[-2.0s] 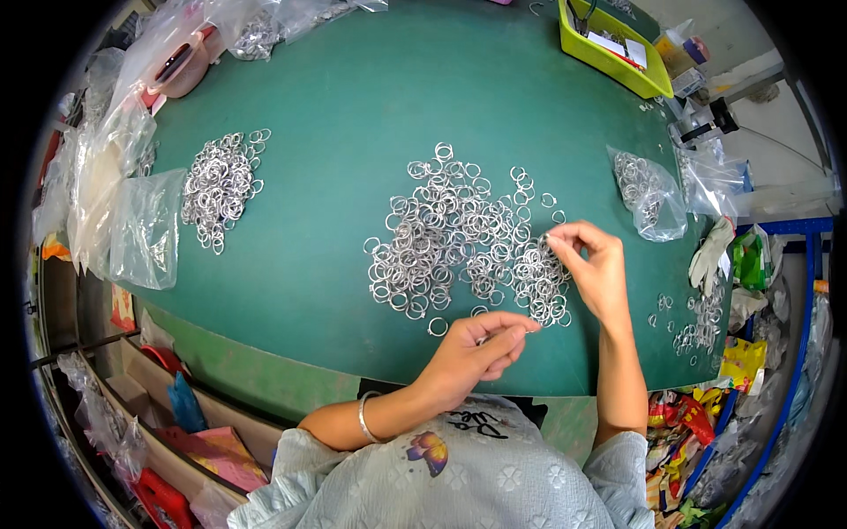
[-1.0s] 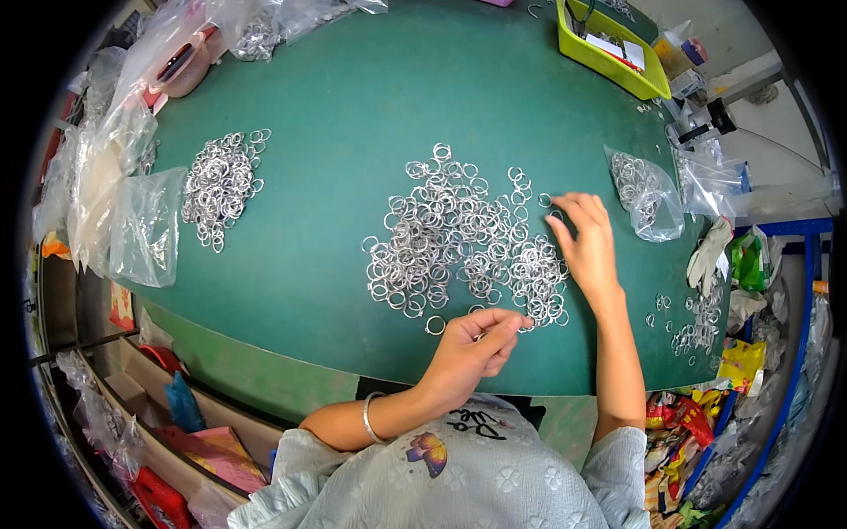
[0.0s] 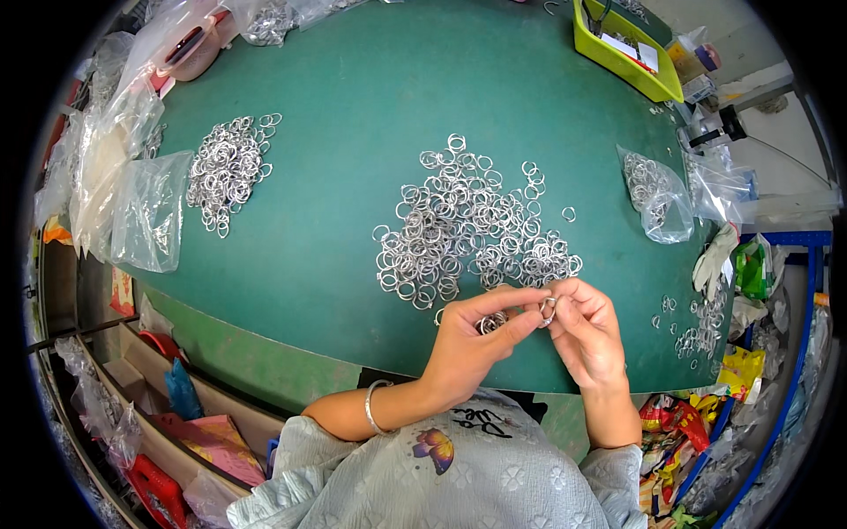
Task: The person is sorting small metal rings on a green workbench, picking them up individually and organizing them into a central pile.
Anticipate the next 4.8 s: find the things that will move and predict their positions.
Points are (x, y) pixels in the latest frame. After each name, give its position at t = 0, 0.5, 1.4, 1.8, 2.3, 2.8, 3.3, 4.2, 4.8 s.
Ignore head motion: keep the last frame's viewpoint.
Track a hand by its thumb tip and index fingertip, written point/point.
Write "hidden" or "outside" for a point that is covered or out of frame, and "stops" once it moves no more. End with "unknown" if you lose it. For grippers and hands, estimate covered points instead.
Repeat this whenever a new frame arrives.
bunch of silver rings: (491, 323) (494, 325) (477, 292) (491, 306) (494, 316) (497, 313) (500, 331) (483, 308) (471, 291)
silver ring: hidden hidden (542, 238) (544, 288) (551, 308) (538, 303) hidden hidden hidden
silver ring: (528, 168) (528, 168) (528, 168) (528, 168) (528, 168) (528, 168) (528, 168) (529, 165) (518, 265)
left hand: (535, 317)/(542, 294) (530, 313)/(547, 300) (508, 281)/(519, 264) (527, 301)/(536, 281) (533, 311)/(545, 289) (527, 301)/(547, 295) (518, 298)/(541, 297) (522, 304)/(541, 304) (508, 281)/(516, 262)
right hand: (565, 301)/(550, 299) (552, 315)/(560, 310) (544, 245)/(549, 241) (550, 292)/(557, 281) (557, 301)/(560, 292) (537, 321)/(543, 308) (545, 196)/(547, 187) (535, 171)/(543, 164) (528, 279)/(531, 262)

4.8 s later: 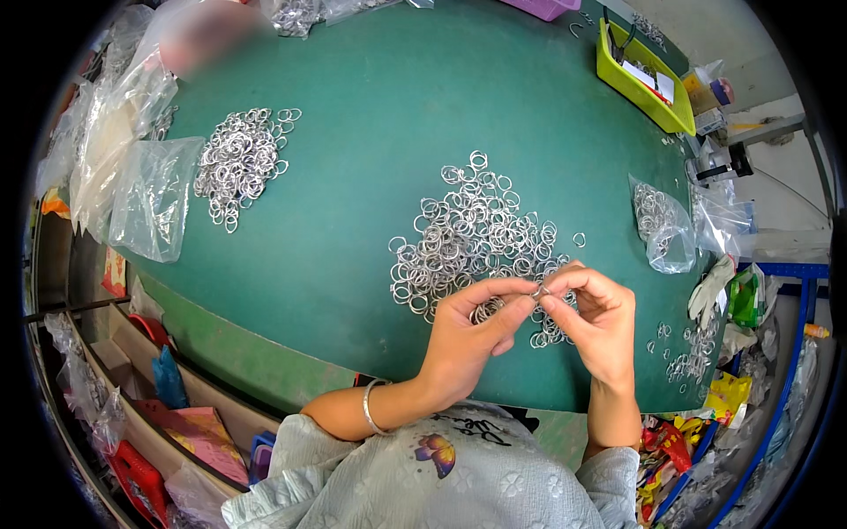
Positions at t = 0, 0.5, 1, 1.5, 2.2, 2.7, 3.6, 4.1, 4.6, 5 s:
bunch of silver rings: (487, 311) (491, 322) (493, 318) (481, 355) hidden hidden (472, 361) (495, 359) (505, 355) (510, 380)
silver ring: (540, 292) (544, 311) (536, 312) hidden hidden hidden hidden hidden hidden hidden
silver ring: hidden hidden hidden (522, 284) (602, 316) (638, 343) hidden hidden hidden hidden
silver ring: hidden hidden hidden hidden hidden hidden (567, 307) (543, 350) (548, 362) (550, 369)
left hand: (524, 304)/(532, 286) (528, 316)/(537, 305) (525, 310)/(539, 302) (487, 321)/(511, 336) (498, 340)/(513, 345) (505, 347)/(516, 353) (504, 355)/(518, 347) (532, 360)/(534, 346) (536, 356)/(544, 353) (542, 352)/(554, 360)
right hand: (542, 302)/(546, 287) (547, 315)/(547, 304) (542, 325)/(547, 313) (526, 290)/(531, 283) (599, 328)/(606, 325) (629, 349)/(638, 343) (577, 318)/(568, 303) (537, 350)/(540, 330) (546, 375)/(556, 348) (556, 364)/(562, 357)

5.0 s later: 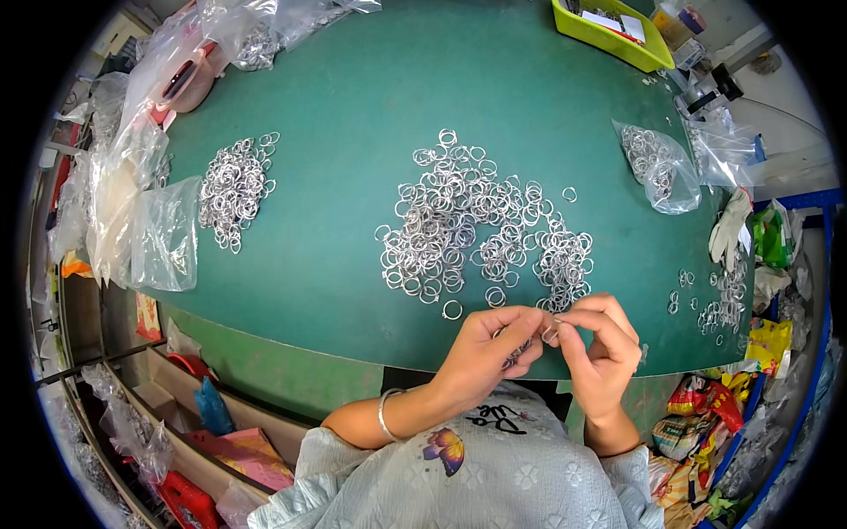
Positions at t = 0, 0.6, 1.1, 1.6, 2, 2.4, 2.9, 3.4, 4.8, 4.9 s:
bunch of silver rings: (511, 349) (508, 350) (513, 352) (509, 355) (506, 358) (500, 304) (503, 312) (505, 321) (494, 315) (495, 322)
silver ring: (569, 194) (569, 194) (569, 194) (569, 194) (581, 202) (553, 297) (558, 304) (563, 313) hidden hidden
left hand: (538, 314)/(557, 323) (540, 322)/(559, 335) (544, 321)/(566, 336) (528, 312)/(547, 324) (536, 315)/(552, 322) (538, 298)/(549, 273) (543, 307)/(545, 303) (546, 320)/(550, 312) (529, 302)/(542, 298) (519, 303)/(535, 309)
right hand: (559, 326)/(562, 317) (560, 329)/(562, 324) (565, 329)/(570, 327) (631, 226)/(633, 215) (581, 213)/(582, 208) (566, 305)/(554, 302) (564, 311)/(560, 300) (571, 314)/(564, 308) (661, 217)/(665, 214) (610, 267)/(620, 231)

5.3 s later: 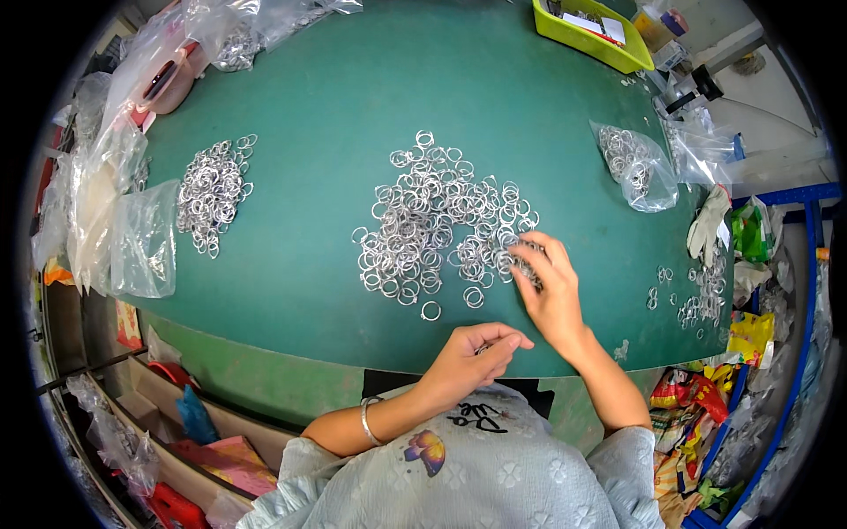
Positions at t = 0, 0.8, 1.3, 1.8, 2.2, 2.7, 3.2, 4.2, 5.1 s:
bunch of silver rings: (482, 348) (477, 347) (467, 333) (482, 326) (487, 333) (488, 331) (490, 328) (492, 330) (491, 343)
small cluster of silver rings: (529, 267) (566, 240) stops
silver ring: hidden hidden (542, 279) (535, 311) (542, 320) (544, 321) (546, 317) (548, 325) hidden
left hand: (516, 338)/(528, 348) (510, 338)/(522, 344) (502, 317)/(514, 312) (529, 323)/(535, 298) (527, 329)/(541, 311) (530, 332)/(541, 312) (535, 329)/(541, 308) (529, 324)/(548, 314) (518, 309)/(537, 305)
right hand: (516, 274)/(517, 249) (578, 256)/(581, 240) (545, 278)/(539, 272) (542, 313)/(536, 307) (546, 320)/(543, 315) (546, 325)/(545, 317) (554, 323)/(547, 317) (546, 335)/(554, 324) (550, 225)/(548, 212)

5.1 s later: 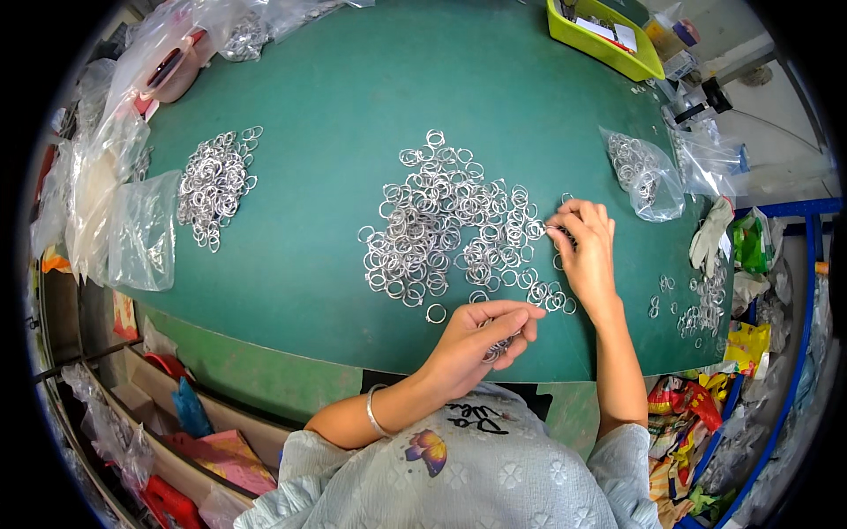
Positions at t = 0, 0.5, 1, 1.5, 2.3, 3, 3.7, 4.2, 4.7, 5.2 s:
bunch of silver rings: (496, 346) (502, 318) (503, 336) (508, 345) (513, 354) (513, 360) (516, 364) (513, 367) (514, 371) (502, 345)
silver ring: (548, 229) (541, 305) (546, 320) (555, 328) (564, 345) (566, 350) (571, 363) (572, 367) (576, 372) hidden
left hand: (524, 314)/(543, 310) (542, 323)/(542, 289) (542, 337)/(549, 307) (542, 344)/(555, 318) (553, 358)/(567, 333) (552, 362)/(569, 345) (553, 382)/(574, 353) (552, 386)/(576, 354) (553, 389)/(579, 358) (541, 344)/(557, 323)
right hand: (556, 230)/(556, 216) (543, 313)/(550, 298) (542, 333)/(553, 318) (547, 340)/(558, 330) (554, 358)/(564, 346) (553, 363)/(563, 357) (562, 371)/(577, 363) (562, 371)/(578, 367) (562, 380)/(578, 375) (671, 229)/(674, 226)

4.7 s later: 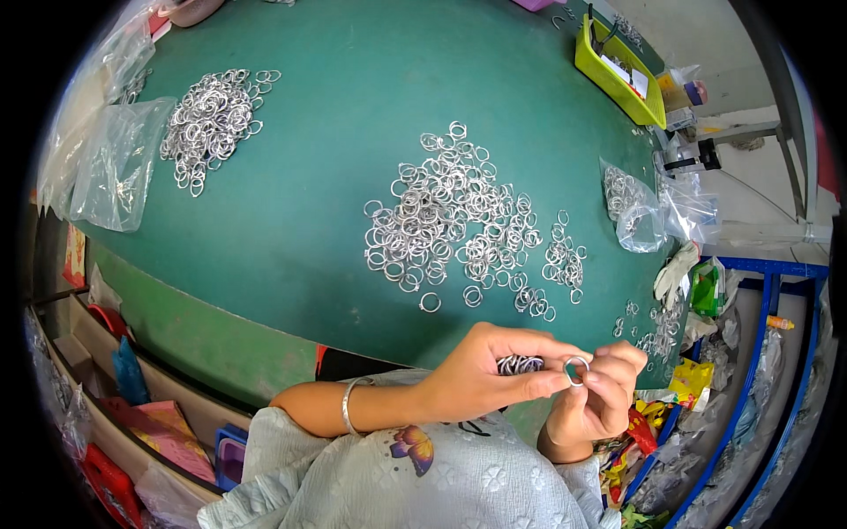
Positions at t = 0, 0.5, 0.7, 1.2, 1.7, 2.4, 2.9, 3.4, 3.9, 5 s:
bunch of silver rings: (519, 365) (501, 340) (484, 328) (489, 331) (479, 318) (497, 325) (496, 324) (500, 336) (495, 313) (508, 337)
silver ring: (562, 217) (562, 217) (562, 217) (562, 216) (563, 261) (555, 321) (556, 321) hidden hidden hidden
silver ring: hidden hidden hidden hidden hidden (590, 251) (590, 251) (590, 251) (567, 296) (556, 350)
left hand: (557, 384)/(580, 358) (539, 343)/(553, 326) (521, 329)/(532, 319) (522, 331)/(534, 326) (513, 313)/(521, 297) (535, 328)/(544, 309) (534, 321)/(547, 312) (523, 303)/(537, 307) (531, 310)/(537, 314) (546, 349)/(553, 348)
right hand: (562, 377)/(579, 373) (653, 260)/(657, 258) (624, 250)/(639, 238) (559, 226)/(565, 216) (567, 258)/(560, 259) (559, 320)/(552, 320) (551, 331)/(554, 326) (593, 266)/(598, 259) (565, 295)/(568, 289) (531, 369)/(543, 334)

